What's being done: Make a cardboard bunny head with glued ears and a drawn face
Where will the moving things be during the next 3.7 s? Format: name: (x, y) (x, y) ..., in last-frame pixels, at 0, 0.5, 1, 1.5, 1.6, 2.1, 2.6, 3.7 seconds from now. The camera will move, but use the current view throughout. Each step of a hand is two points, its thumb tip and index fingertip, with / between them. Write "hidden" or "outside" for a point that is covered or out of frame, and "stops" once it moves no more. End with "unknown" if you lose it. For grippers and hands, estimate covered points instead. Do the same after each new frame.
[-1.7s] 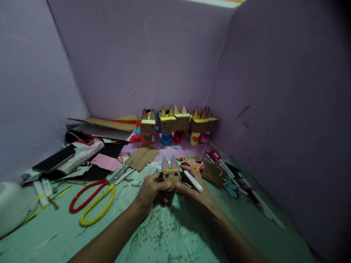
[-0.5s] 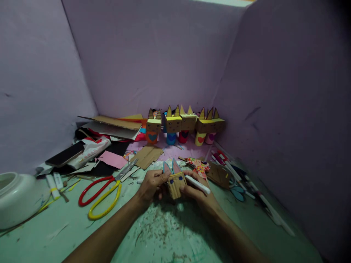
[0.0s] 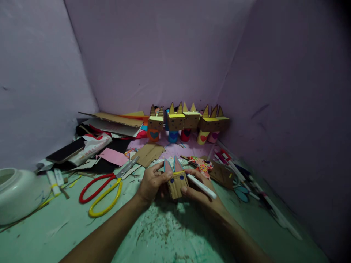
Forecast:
cardboard bunny head with pink and blue ears: (178, 183) (179, 185) (179, 185) (179, 185) (179, 186) (179, 186) (178, 186) (176, 173)
white marker with blue tip: (201, 186) (213, 187) (207, 199) (206, 199) (206, 199) (206, 200) (206, 199) (199, 184)
left hand: (174, 172)/(171, 164) (176, 174)/(166, 163) (176, 174)/(167, 162) (177, 174)/(168, 162) (177, 175)/(168, 162) (176, 175)/(169, 163) (177, 175)/(169, 163) (178, 178)/(171, 165)
right hand: (182, 187)/(184, 173) (191, 179)/(187, 179) (186, 188)/(188, 193) (184, 187)/(186, 192) (184, 187)/(186, 192) (184, 188)/(186, 194) (185, 188)/(186, 193) (184, 178)/(187, 171)

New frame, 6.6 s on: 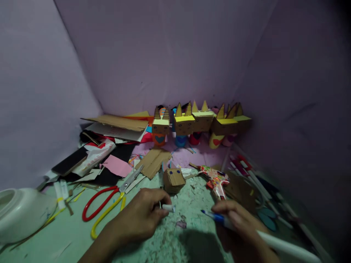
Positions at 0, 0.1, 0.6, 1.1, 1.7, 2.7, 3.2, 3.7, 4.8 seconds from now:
white marker with blue tip: (261, 237) (237, 231) (224, 232) (224, 229) (309, 215) hidden hidden hidden hidden
white marker cap: (168, 208) (174, 210) (184, 223) (195, 232) (309, 187) hidden hidden hidden hidden
left hand: (162, 208)/(168, 210) (168, 212)/(174, 215) (181, 225)/(185, 229) (189, 234)/(196, 241) (183, 211)/(189, 214) unknown
right hand: (221, 211)/(209, 214) (214, 210)/(207, 218) (203, 211)/(200, 228) (205, 207)/(201, 225) (314, 225)/(289, 208) (261, 174)/(252, 173) (228, 166)/(226, 162) (230, 173)/(228, 177) (173, 225)/(174, 226)

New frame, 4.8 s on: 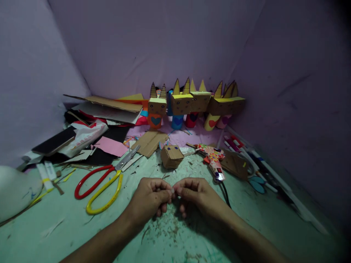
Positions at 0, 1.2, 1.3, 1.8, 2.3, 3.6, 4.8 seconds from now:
tiny white craft piece: (174, 193) (175, 195) (176, 193) (175, 193) (176, 191) (176, 184) (175, 188)
left hand: (173, 193)/(173, 196) (177, 194)/(172, 199) (178, 192)/(171, 197) (179, 193)/(170, 199) (177, 191)/(174, 201) (177, 180)/(174, 191) (177, 185)/(172, 189)
right hand: (173, 191)/(174, 194) (177, 200)/(177, 200) (177, 199)/(178, 200) (175, 192)/(176, 193) (178, 189)/(180, 197) (183, 174)/(184, 191) (176, 192)/(178, 190)

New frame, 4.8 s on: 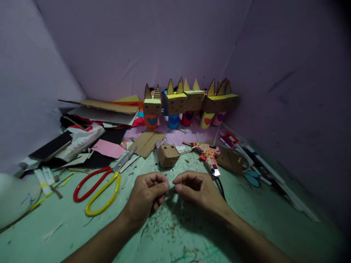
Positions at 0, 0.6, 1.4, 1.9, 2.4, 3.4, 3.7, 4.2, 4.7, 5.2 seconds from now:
scissors with red and yellow handles: (114, 171) (114, 171) (114, 171) (114, 171) (114, 171) (99, 175) (119, 179) (161, 191) (154, 179) (155, 179)
tiny white craft piece: (171, 186) (174, 189) (170, 185) (172, 188) (173, 188) (177, 178) (179, 175) hidden hidden hidden
left hand: (173, 182)/(168, 187) (175, 187)/(171, 191) (172, 186)/(169, 194) (173, 186)/(171, 195) (173, 187)/(170, 196) (81, 197)/(90, 172) (124, 191)/(121, 178) (151, 202)/(168, 178) (138, 197)/(156, 170) (139, 195)/(155, 167)
right hand: (171, 190)/(174, 188) (172, 188)/(175, 190) (179, 180)/(172, 175) (170, 190)/(173, 189) (172, 186)/(173, 188) (174, 177)/(178, 182) (178, 173)/(181, 178) (185, 169)/(187, 174) (180, 189)/(178, 190) (182, 179)/(182, 173)

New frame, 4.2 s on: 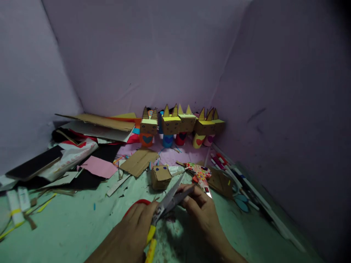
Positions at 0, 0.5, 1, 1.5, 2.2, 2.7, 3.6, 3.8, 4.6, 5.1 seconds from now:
scissors with red and yellow handles: (154, 220) (147, 206) (147, 206) (146, 203) (152, 217) (153, 215) (156, 224) (155, 223) (121, 183) (125, 187)
left hand: (142, 233)/(161, 203) (128, 227)/(149, 193) (129, 223)/(148, 191) (128, 222)/(148, 188) (129, 228)/(155, 196) (132, 218)/(153, 194) (134, 229)/(161, 203) (131, 225)/(159, 202) (119, 192)/(127, 168) (128, 198)/(133, 177)
right hand: (179, 194)/(181, 199) (172, 216)/(171, 217) (176, 206)/(175, 199) (179, 222)/(194, 246) (197, 185)/(183, 197) (181, 197)/(184, 200) (182, 201)/(185, 209) (197, 185)/(200, 197) (172, 215)/(167, 218) (173, 209)/(173, 213)

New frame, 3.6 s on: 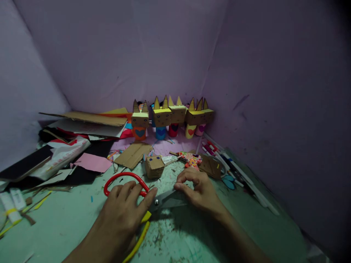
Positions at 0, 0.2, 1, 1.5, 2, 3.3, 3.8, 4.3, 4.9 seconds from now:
scissors with red and yellow handles: (150, 205) (149, 204) (116, 172) (119, 175) (135, 191) (135, 188) (139, 188) (151, 198) (152, 200)
tiny white craft piece: hidden hidden hidden hidden (156, 203) (146, 207) (151, 206) hidden hidden
left hand: (131, 213)/(155, 188) (128, 209)/(153, 187) (114, 182)/(120, 159) (123, 186)/(127, 168) (153, 202)/(146, 188) (143, 206)/(143, 189) (149, 202)/(148, 188) (143, 215)/(154, 185) (141, 215)/(156, 186)
right hand: (174, 184)/(176, 190) (187, 169)/(190, 179) (167, 199)/(162, 202) (167, 193)/(167, 196) (153, 206)/(165, 194) (146, 211)/(148, 212) (152, 207)/(153, 211) (171, 177)/(172, 179) (164, 189)/(165, 187)

